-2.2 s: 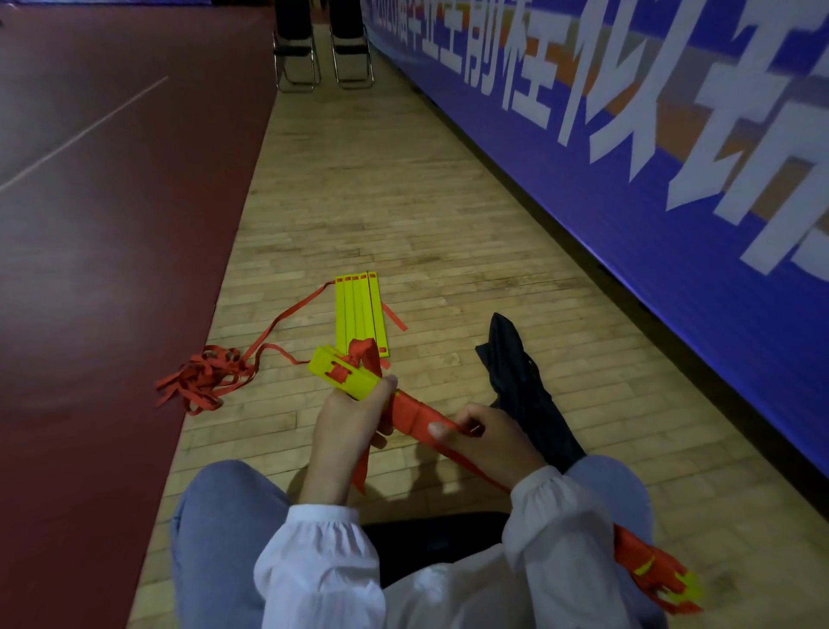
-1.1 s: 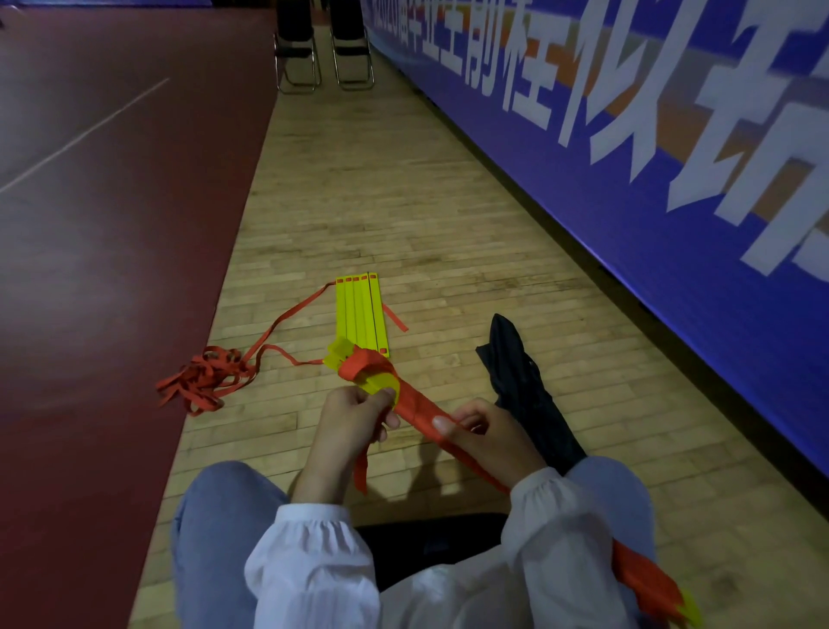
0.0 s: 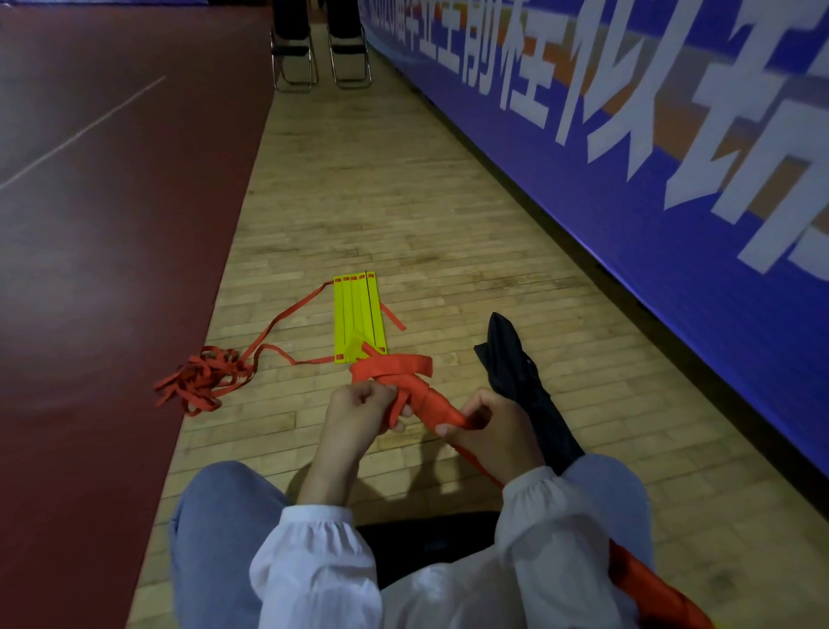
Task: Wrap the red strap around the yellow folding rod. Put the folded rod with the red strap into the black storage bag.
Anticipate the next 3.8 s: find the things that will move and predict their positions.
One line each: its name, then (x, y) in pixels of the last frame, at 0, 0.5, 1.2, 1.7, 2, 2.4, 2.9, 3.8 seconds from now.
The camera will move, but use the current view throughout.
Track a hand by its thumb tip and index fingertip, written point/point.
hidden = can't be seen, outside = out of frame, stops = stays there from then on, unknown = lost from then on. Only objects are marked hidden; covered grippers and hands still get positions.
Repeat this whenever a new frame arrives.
yellow folding rod wrapped in red strap: (479, 460) (487, 450) (470, 405) (493, 372) (530, 361) (559, 431) (554, 476) (551, 465)
left hand: (391, 387)/(403, 403) (417, 391)/(419, 385) (466, 357)/(430, 361) (488, 336)/(474, 342) (508, 345)/(506, 351) (507, 430)/(503, 436) (494, 448)/(499, 444) (532, 427)/(548, 412)
right hand: (434, 431)/(460, 426) (448, 421)/(474, 418) (450, 408)/(464, 348) (483, 370)/(476, 347) (524, 361)/(516, 349) (551, 429)/(548, 415) (548, 472)/(551, 460) (542, 427)/(537, 430)

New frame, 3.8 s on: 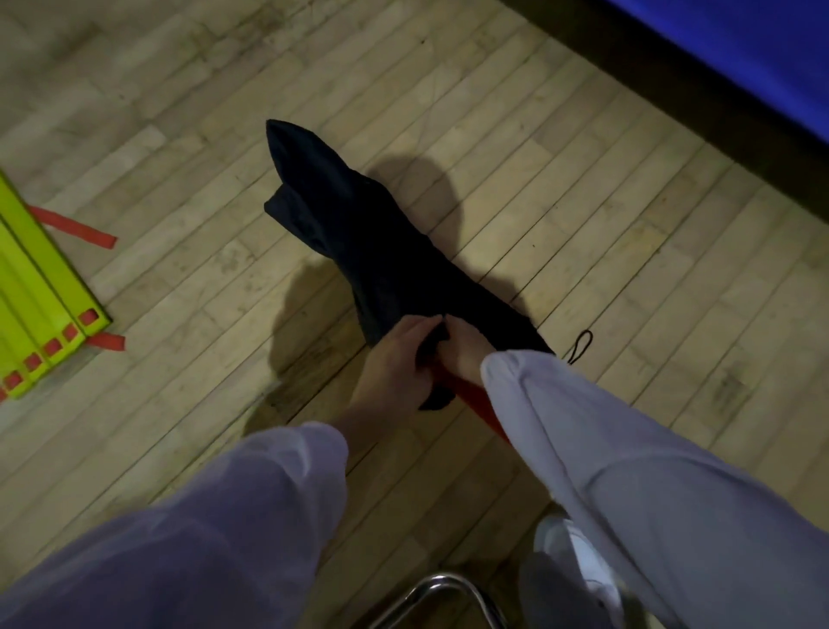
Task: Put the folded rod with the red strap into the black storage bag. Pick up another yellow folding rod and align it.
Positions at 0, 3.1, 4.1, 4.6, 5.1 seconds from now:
yellow folding rod with long red strap: (32, 292) (32, 292) (32, 292) (3, 267) (44, 253)
black drawstring storage bag: (376, 259) (287, 180) stops
left hand: (419, 366)/(435, 314) (180, 357)/(186, 358) outside outside (9, 394)/(2, 394)
right hand: (438, 337)/(431, 339) (222, 330)/(170, 345) outside (12, 353)/(5, 363) (80, 321)/(109, 297)

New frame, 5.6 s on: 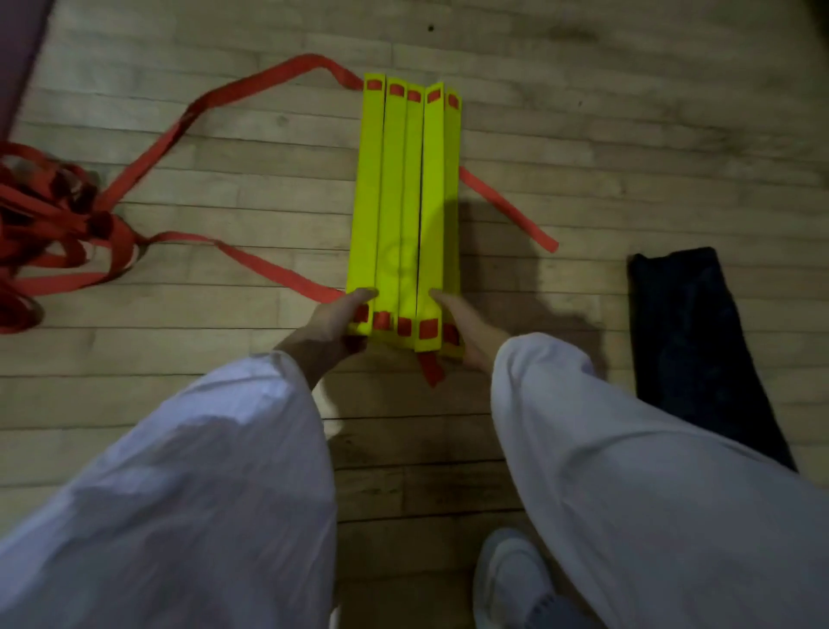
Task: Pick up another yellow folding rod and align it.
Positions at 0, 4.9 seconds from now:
yellow folding rod with long red strap: (407, 211) (385, 121)

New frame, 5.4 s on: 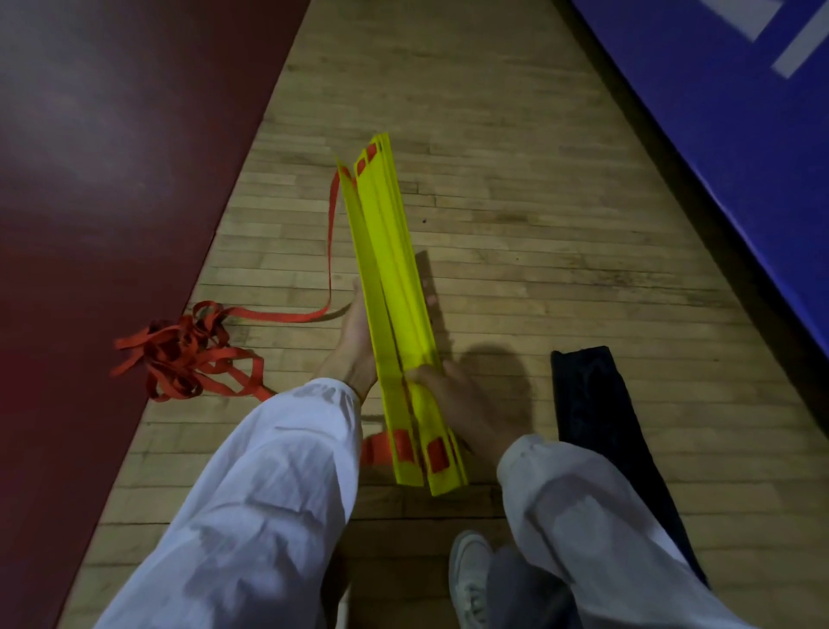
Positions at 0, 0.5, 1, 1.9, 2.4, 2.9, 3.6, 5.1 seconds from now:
yellow folding rod with long red strap: (395, 311) (393, 309) (397, 302) (406, 300) (395, 311) (407, 291) (486, 312) (445, 331)
left hand: (370, 272)/(432, 283) (402, 267)/(405, 292) (379, 257)/(397, 280) (374, 256)/(405, 268) (414, 275)/(411, 290) (430, 289)/(413, 293) (463, 448)/(465, 443) (421, 271)/(419, 296)
right hand: (397, 363)/(401, 378) (371, 394)/(391, 387) (414, 341)/(409, 387) (405, 357)/(405, 364) (401, 360)/(400, 399) (409, 341)/(402, 362) (496, 302)/(459, 335) (430, 335)/(440, 376)

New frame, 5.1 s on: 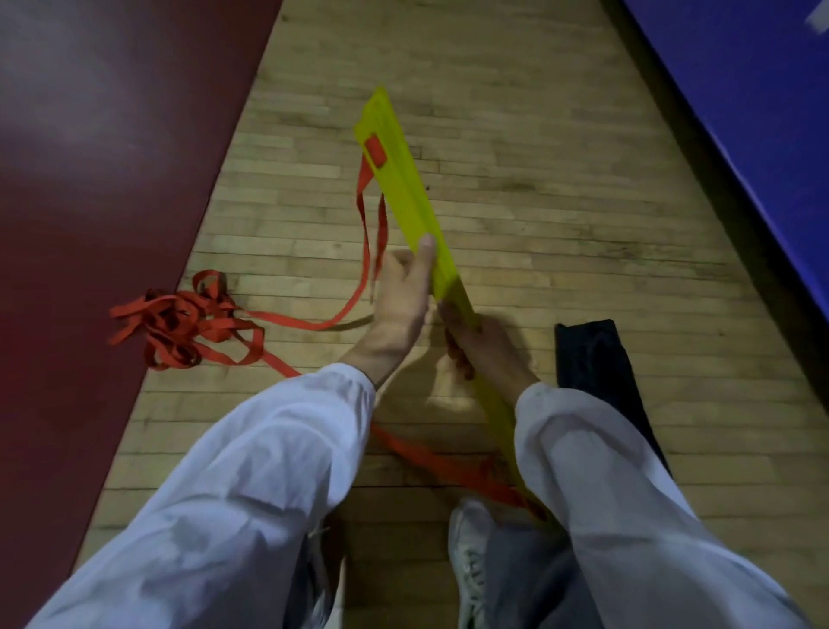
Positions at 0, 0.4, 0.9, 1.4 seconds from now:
yellow folding rod with long red strap: (453, 298) (452, 319) (469, 307) (470, 327)
left hand: (429, 233)/(426, 261) (341, 219)/(357, 231) (361, 214)/(355, 239) (467, 265)/(458, 278)
right hand: (437, 302)/(447, 344) (453, 314)/(457, 363) (466, 299)/(468, 353) (460, 278)/(432, 331)

